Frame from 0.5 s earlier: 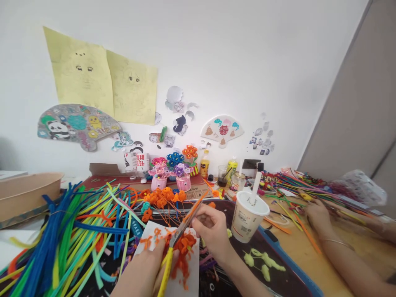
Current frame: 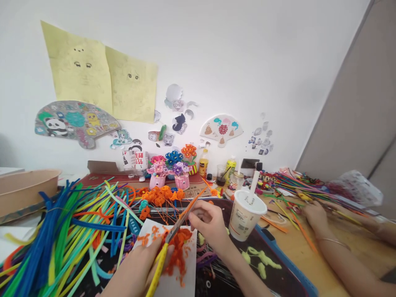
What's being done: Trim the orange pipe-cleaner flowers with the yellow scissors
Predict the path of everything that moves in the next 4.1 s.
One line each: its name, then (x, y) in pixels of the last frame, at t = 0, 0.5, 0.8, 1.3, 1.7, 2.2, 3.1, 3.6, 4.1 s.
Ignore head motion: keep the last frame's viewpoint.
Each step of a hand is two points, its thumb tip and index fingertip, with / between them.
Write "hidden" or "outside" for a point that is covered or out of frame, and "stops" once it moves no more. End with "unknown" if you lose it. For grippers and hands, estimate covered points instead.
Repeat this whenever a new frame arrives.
left hand: (167, 246)/(170, 253) (168, 244)/(169, 253) (164, 246)/(168, 251) (167, 247)/(168, 251) (164, 248)/(167, 251) (170, 249)/(168, 256) (168, 246)/(162, 267) (169, 248)/(168, 255) (168, 249)/(169, 259)

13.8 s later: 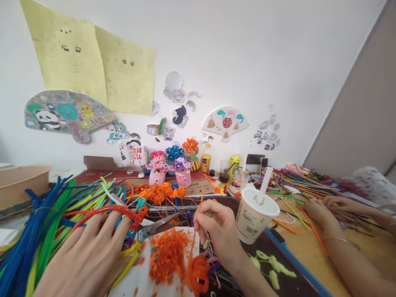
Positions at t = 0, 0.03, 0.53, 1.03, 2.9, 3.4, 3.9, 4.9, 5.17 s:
yellow and red handled scissors: (145, 233) (145, 234) (137, 230) (137, 222) hidden hidden (160, 245) stops
orange pipe-cleaner flower: (196, 262) (198, 262) (209, 252) (197, 257) (175, 240) (170, 253) (171, 251) (172, 249) (173, 248)
left hand: (115, 243)/(126, 227) (115, 243)/(126, 227) (122, 240)/(124, 226) (115, 240)/(115, 236) unknown
right hand: (195, 216)/(198, 224) (195, 215)/(198, 224) (200, 208)/(201, 221) (193, 212)/(193, 221) (179, 227)/(180, 229) (170, 237)/(171, 239) (175, 231)/(173, 244) (180, 228)/(174, 239) (181, 226)/(177, 242)

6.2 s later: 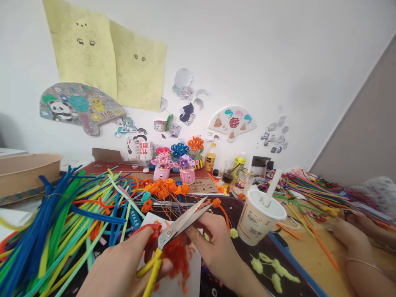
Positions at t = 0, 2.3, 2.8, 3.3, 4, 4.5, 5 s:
orange pipe-cleaner flower: (178, 243) (176, 243) (176, 245) (177, 253) (178, 255) stops
left hand: (160, 257)/(157, 255) (161, 267)/(160, 255) (165, 255)/(161, 249) (162, 273)/(160, 262) (164, 264)/(161, 266) stops
right hand: (184, 223)/(178, 236) (183, 226)/(180, 237) (183, 230)/(181, 235) (177, 243)/(171, 241) (179, 236)/(177, 251) (180, 236)/(178, 248) (184, 233)/(179, 244)

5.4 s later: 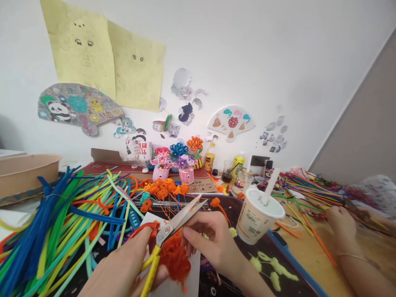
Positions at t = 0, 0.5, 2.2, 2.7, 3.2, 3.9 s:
yellow and red handled scissors: (163, 234) (167, 239) hidden (157, 234) (147, 228) (135, 218)
orange pipe-cleaner flower: (177, 254) (176, 250) (176, 249) (180, 259) (195, 279) (177, 287)
left hand: (159, 261)/(160, 246) (163, 266)/(160, 260) unknown
right hand: (182, 230)/(183, 243) (181, 235)/(173, 238) (182, 227)/(182, 239) (177, 233)/(181, 241) (169, 253)/(185, 252) (158, 274)/(168, 276)

